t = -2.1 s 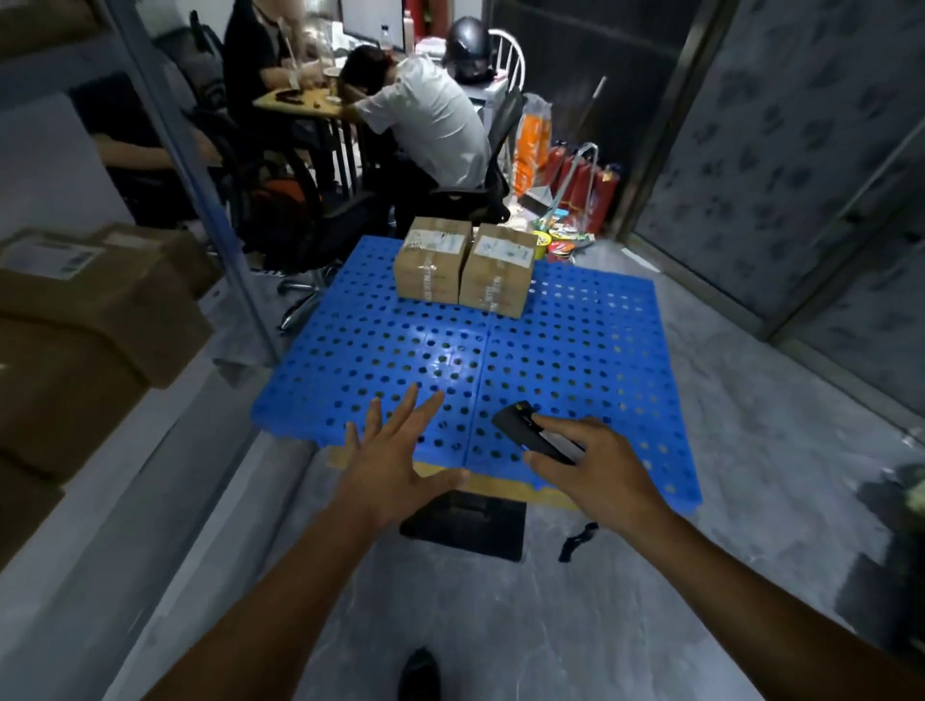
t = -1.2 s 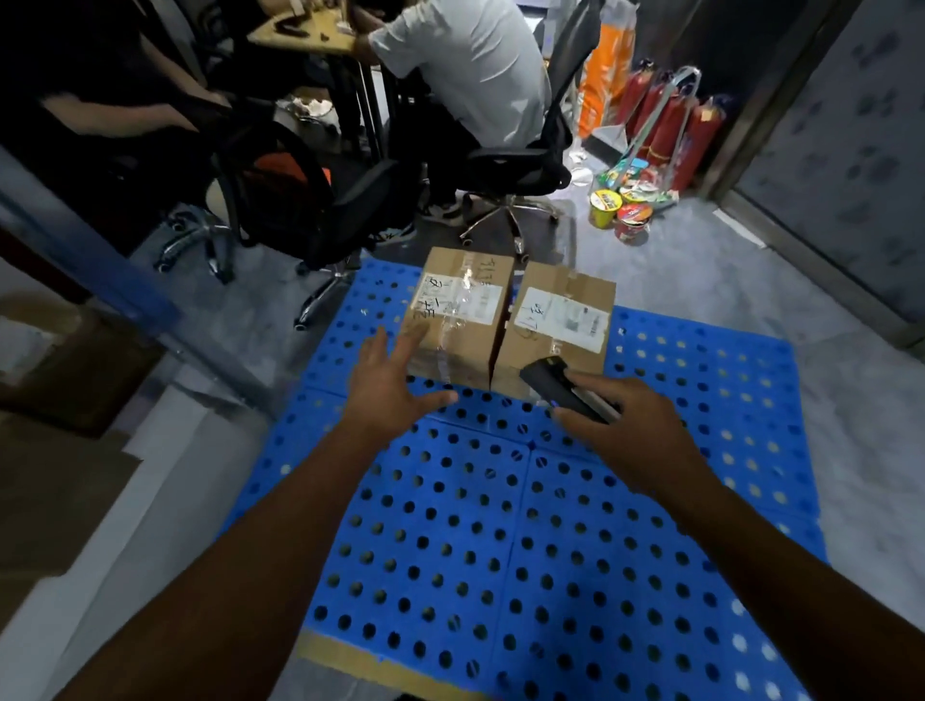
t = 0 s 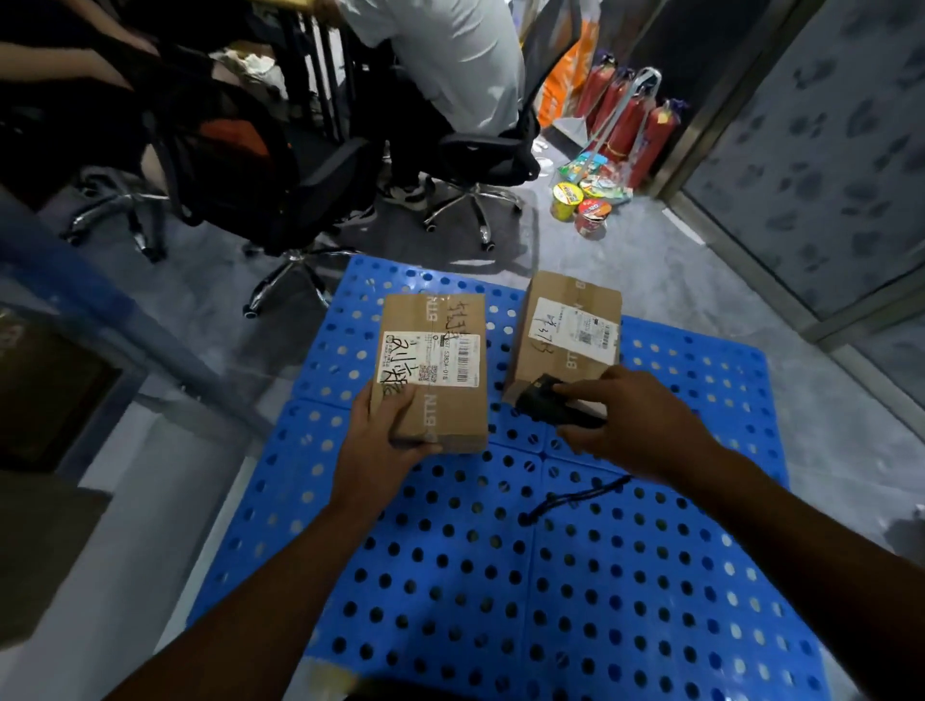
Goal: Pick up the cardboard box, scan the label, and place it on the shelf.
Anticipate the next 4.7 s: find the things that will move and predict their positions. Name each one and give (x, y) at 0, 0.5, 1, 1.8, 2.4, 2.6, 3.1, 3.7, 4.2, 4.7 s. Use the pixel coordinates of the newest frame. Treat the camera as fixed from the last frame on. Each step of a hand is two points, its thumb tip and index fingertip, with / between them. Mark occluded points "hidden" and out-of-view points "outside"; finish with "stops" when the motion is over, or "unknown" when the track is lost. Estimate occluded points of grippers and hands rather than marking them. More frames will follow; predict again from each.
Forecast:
cardboard box with BTN tape and bold handwriting: (431, 369) (310, 559) outside outside outside outside outside outside stops
black handheld barcode scanner: (558, 405) (455, 564) outside hidden outside outside outside hidden hidden outside
left hand: (435, 446)/(411, 384) outside/(290, 677) outside unknown
right hand: (556, 427)/(553, 379) (452, 601)/(440, 538) outside unknown

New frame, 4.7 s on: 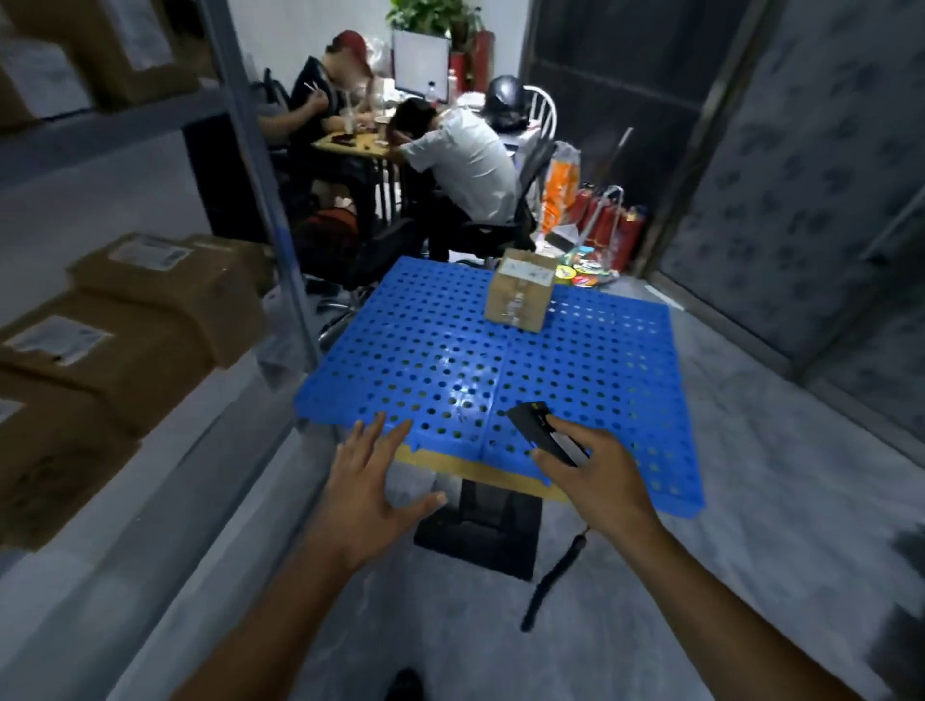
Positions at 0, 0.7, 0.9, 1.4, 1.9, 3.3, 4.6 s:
cardboard box with BTN tape and white label: (520, 289) (520, 289) (520, 289) (525, 284) (521, 290) (361, 394) outside
black handheld barcode scanner: (546, 434) (584, 319) (589, 291) (577, 280) (581, 287) (443, 376) outside
left hand: (441, 497)/(407, 421) (519, 330)/(503, 297) (532, 309)/(516, 278) (528, 306)/(511, 265) (522, 311)/(510, 277) (413, 438)/(351, 397) outside
right hand: (533, 451)/(549, 414) (575, 323)/(588, 309) (582, 296)/(592, 284) (571, 285)/(581, 275) (578, 293)/(584, 279) (444, 384)/(432, 370) outside

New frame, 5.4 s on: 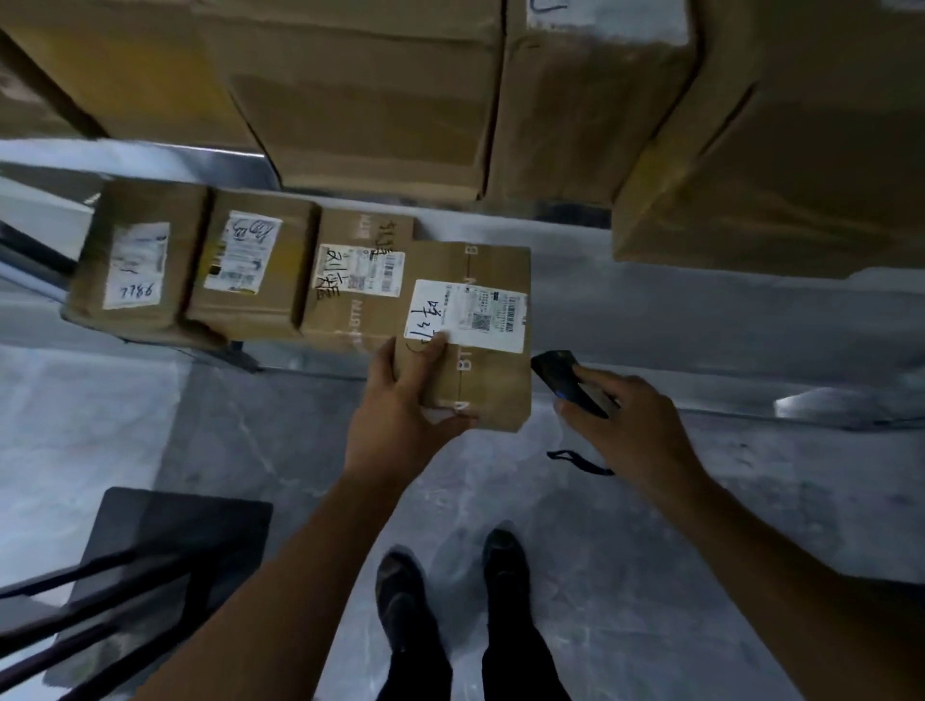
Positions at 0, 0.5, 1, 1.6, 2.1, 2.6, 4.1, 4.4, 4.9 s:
cardboard box with BTN tape and white label: (465, 332) (454, 302) (454, 284) (446, 285) (446, 285) (446, 285) (446, 285) (446, 285) hidden
black handheld barcode scanner: (569, 383) (528, 349) (528, 332) (727, 430) outside hidden outside outside outside
left hand: (475, 420)/(438, 329) (464, 368)/(432, 307) (490, 369)/(443, 287) (548, 412)/(512, 307) unknown
right hand: (560, 400)/(570, 364) (520, 360)/(528, 338) (519, 341)/(526, 325) (714, 446)/(729, 392) unknown

